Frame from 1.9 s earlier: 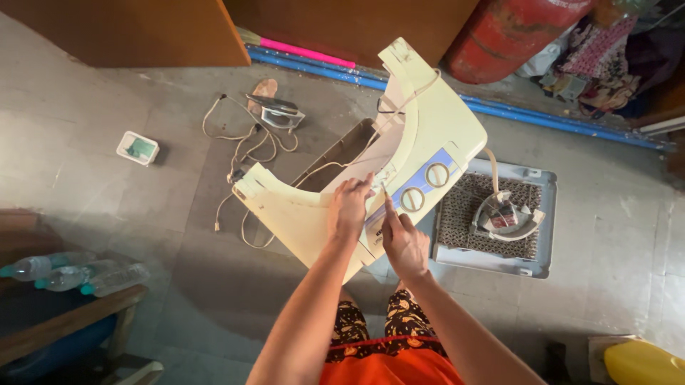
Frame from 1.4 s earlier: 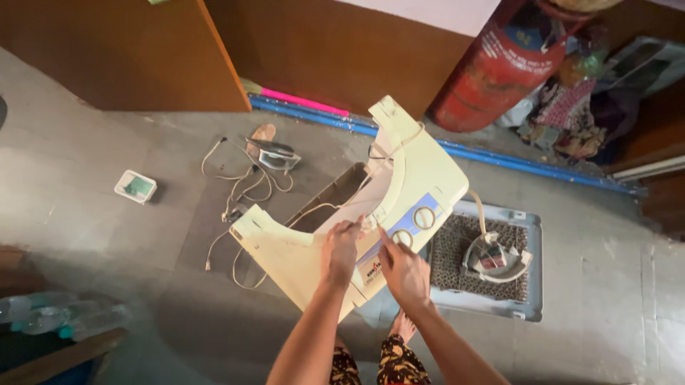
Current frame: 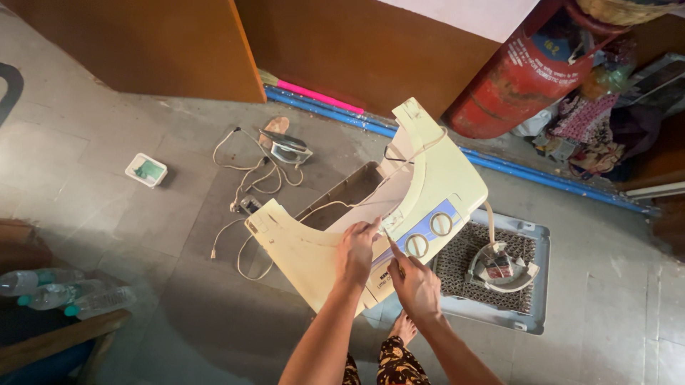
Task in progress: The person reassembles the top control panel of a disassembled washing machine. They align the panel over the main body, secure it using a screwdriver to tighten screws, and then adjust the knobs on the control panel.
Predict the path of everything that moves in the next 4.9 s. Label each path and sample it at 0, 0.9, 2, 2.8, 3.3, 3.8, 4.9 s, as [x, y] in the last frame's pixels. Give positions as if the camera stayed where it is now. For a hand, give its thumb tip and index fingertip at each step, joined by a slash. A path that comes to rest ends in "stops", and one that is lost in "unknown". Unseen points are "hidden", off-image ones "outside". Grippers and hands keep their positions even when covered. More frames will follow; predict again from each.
yellow screwdriver: [392, 243] [397, 233] [418, 248] [432, 224] [421, 241] [408, 251] [412, 257]
left hand: [372, 236]/[379, 217] [372, 234]/[373, 217] [383, 215]/[386, 218] [371, 228]/[366, 224] [389, 237]/[382, 223] [387, 227]/[383, 227] [382, 240]/[381, 237]
right hand: [390, 262]/[392, 240] [393, 244]/[395, 227] [414, 253]/[415, 235] [440, 231]/[429, 234] [424, 253]/[423, 248] [412, 264]/[415, 253] [412, 267]/[415, 256]

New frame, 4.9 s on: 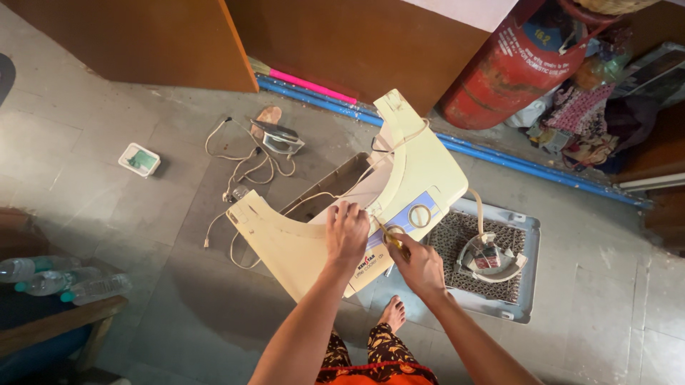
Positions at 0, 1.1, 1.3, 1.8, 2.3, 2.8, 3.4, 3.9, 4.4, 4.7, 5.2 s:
cream plastic appliance body with two knobs: [368, 203] [367, 200] [367, 200] [360, 206] [360, 206] [343, 216] [326, 226] stops
yellow screwdriver: [391, 237] [391, 234] [391, 234] [390, 211] [391, 204] [407, 185] [444, 194] [546, 221] [561, 273] [527, 297] [499, 265]
white power cord: [342, 197] [341, 194] [341, 194] [346, 186] stops
left hand: [361, 221]/[361, 218] [364, 217]/[365, 214] [365, 216]/[365, 211] [353, 197]/[356, 195] [357, 200]/[361, 196] [378, 197]/[375, 172] [414, 199]/[414, 175] [486, 231]/[480, 195] [462, 265]/[464, 257] [444, 277]/[446, 272] [434, 277]/[437, 271]
right hand: [390, 247]/[394, 237] [392, 246]/[396, 235] [393, 246]/[396, 236] [392, 225]/[395, 217] [392, 217]/[396, 207] [412, 205]/[412, 188] [455, 207]/[454, 193] [552, 237]/[553, 229] [551, 277]/[558, 284] [517, 292]/[511, 307] [486, 264]/[502, 271]

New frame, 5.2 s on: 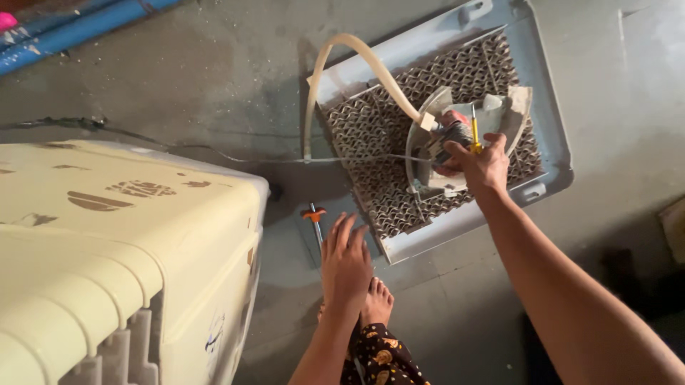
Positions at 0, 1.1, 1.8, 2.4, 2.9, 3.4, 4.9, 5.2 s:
cream plastic appliance body with two knobs: [118, 273] [118, 273] [112, 326] [147, 304] [179, 292] [175, 273] [130, 234] [99, 255]
yellow screwdriver: [475, 134] [342, 148] [86, 278] [309, 342] outside outside outside outside
left hand: [362, 241]/[364, 227] outside outside outside outside outside outside outside
right hand: [451, 147]/[485, 137] [302, 169]/[305, 158] outside/[150, 308] outside/[321, 345] outside outside outside outside

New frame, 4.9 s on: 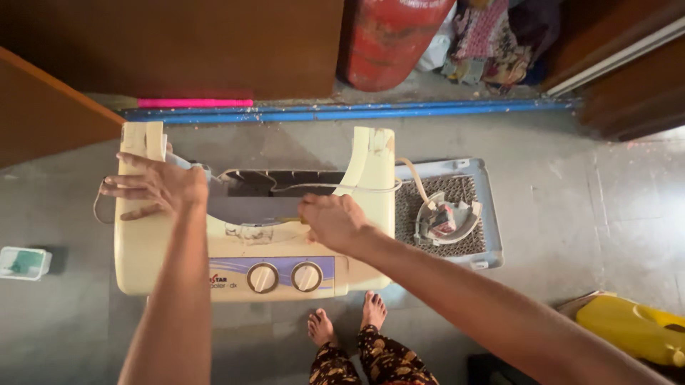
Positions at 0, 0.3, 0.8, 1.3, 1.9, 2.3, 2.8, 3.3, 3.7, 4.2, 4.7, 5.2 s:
cream plastic appliance body with two knobs: [255, 230] [261, 233] [260, 232] [266, 233] [264, 242] [241, 249] [238, 261] [238, 256] [230, 258] [229, 262] [215, 262] [218, 259]
yellow screwdriver: [289, 219] [345, 161] [345, 168] [356, 172] [356, 169] [358, 217] [353, 252] [353, 252] [347, 246] [334, 265] [192, 213] [174, 205]
left hand: [190, 177]/[119, 154] [325, 207]/[301, 203] [327, 196]/[323, 213] [298, 210]/[236, 232] [280, 227]/[209, 245] [264, 255]/[189, 244] [230, 251]/[161, 254] [209, 238]/[165, 249] [199, 234]/[161, 238] [201, 236]/[153, 227] [261, 285]/[181, 303] [262, 293]/[187, 301]
right hand: [307, 240]/[305, 217] [340, 176]/[343, 161] [349, 175]/[352, 167] [353, 184]/[353, 174] [350, 195]/[355, 167] [351, 230]/[354, 212] [346, 264]/[348, 251] [348, 266]/[353, 252] [344, 258]/[352, 251] [324, 273]/[337, 264] [206, 193]/[172, 181] [185, 185]/[179, 177]

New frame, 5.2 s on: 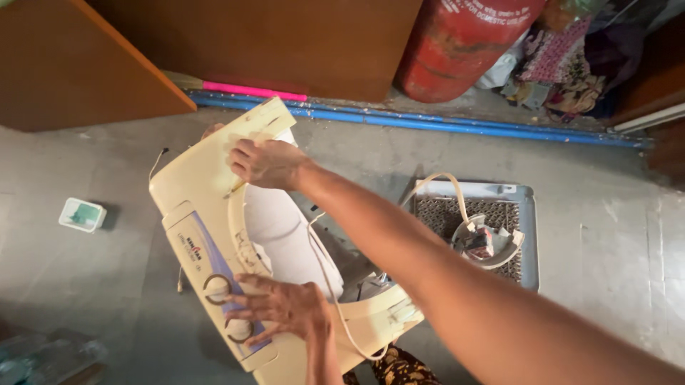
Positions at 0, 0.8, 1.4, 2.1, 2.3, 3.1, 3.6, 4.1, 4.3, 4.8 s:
cream plastic appliance body with two knobs: [268, 246] [277, 254] [300, 236] [317, 202] [315, 202] [315, 202] [315, 202] [315, 202] [315, 202] [323, 200]
yellow screwdriver: [238, 187] [246, 172] [324, 147] [369, 132] [377, 157] [406, 289] [413, 291] [400, 264] [394, 253] [396, 118]
white power cord: [325, 273] [325, 273] [325, 273] [325, 273] [321, 280] [390, 325] [391, 326] [378, 287] [382, 275] [324, 264]
left hand: [303, 287]/[236, 281] [309, 283]/[247, 279] [302, 274]/[273, 230] [307, 280]/[266, 270] [308, 328]/[288, 322] [349, 366]/[348, 357] [340, 358]/[320, 357] [382, 318]/[350, 291] [374, 284]/[341, 270] [335, 292]/[278, 281]
right hand: [251, 170]/[247, 161] [272, 153]/[253, 137] [358, 141]/[338, 117] [387, 142]/[388, 114] [376, 162]/[381, 137] [396, 300]/[393, 311] [398, 310]/[395, 306] [388, 282]/[386, 280] [391, 264]/[388, 271] [394, 131]/[405, 102]

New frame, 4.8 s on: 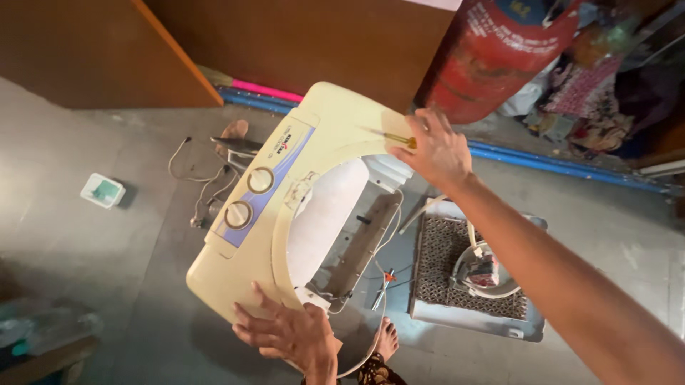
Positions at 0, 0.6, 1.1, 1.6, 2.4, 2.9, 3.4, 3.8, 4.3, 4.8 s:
cream plastic appliance body with two knobs: [310, 214] [320, 202] [313, 172] [304, 173] [306, 171] [303, 162] [300, 163] [302, 154] [300, 153] [304, 159]
yellow screwdriver: [397, 138] [387, 147] [396, 150] [399, 181] [410, 189] [404, 182] [418, 184] [340, 165] [339, 168] [321, 169]
left hand: [312, 308]/[254, 290] [304, 301]/[253, 270] [254, 247]/[225, 204] [231, 229]/[217, 177] [273, 243]/[277, 230] [227, 214]/[171, 166] [256, 176]/[235, 129] [262, 157]/[260, 122] [259, 159]/[263, 131] [256, 161]/[261, 134]
right hand: [394, 151]/[408, 122] [408, 156]/[401, 124] [416, 162]/[416, 128] [411, 203]/[426, 170] [405, 203]/[421, 184] [409, 203]/[423, 158] [397, 202]/[425, 174] [339, 182]/[349, 160] [332, 176]/[343, 168] [314, 177]/[324, 176]

